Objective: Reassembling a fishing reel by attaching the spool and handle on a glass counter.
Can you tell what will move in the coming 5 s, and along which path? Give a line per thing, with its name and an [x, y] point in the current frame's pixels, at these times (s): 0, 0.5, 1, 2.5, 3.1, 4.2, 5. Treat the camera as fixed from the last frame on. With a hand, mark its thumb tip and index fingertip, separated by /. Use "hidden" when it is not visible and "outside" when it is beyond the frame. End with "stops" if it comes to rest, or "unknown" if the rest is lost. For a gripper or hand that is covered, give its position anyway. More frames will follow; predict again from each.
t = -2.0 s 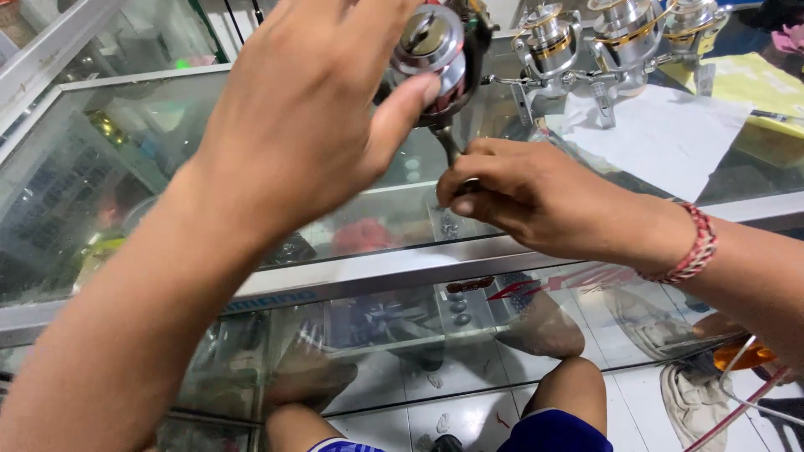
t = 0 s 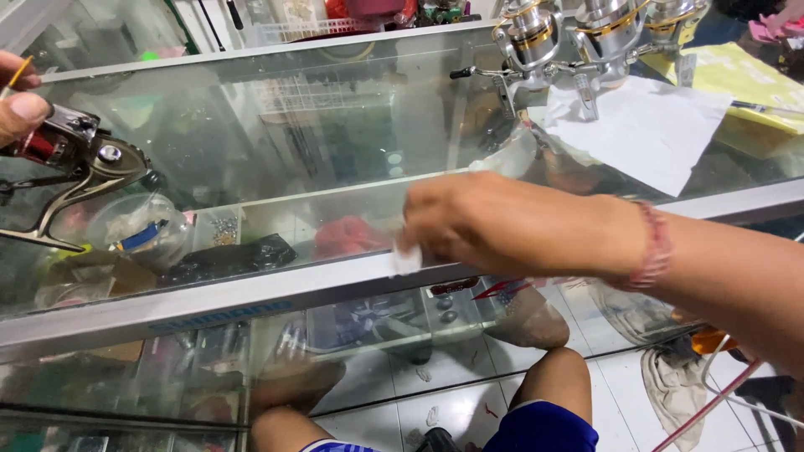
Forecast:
silver and gold fishing reel: [530, 45] [530, 45] [530, 45] [395, 109] [390, 114] [384, 108] [384, 107]
crumpled white tissue: [407, 257] [389, 201] [488, 167] stops
right hand: [427, 239]/[406, 249] [411, 181]/[387, 202] [542, 89]/[528, 60] [441, 152]/[451, 146] [426, 162]/[441, 159] [421, 142]/[438, 151] [422, 143]/[433, 137]

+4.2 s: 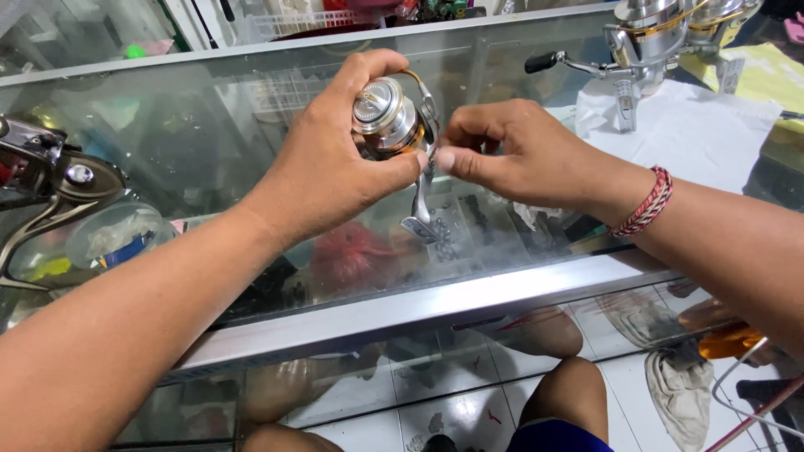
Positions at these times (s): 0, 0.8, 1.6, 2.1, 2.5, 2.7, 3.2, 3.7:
right hand: [436, 162]/[454, 172] [437, 165]/[450, 157] [439, 160]/[452, 168] [470, 122]/[451, 94] [487, 112]/[449, 83] [489, 107]/[449, 83] [490, 97]/[451, 74] [495, 93]/[453, 71]

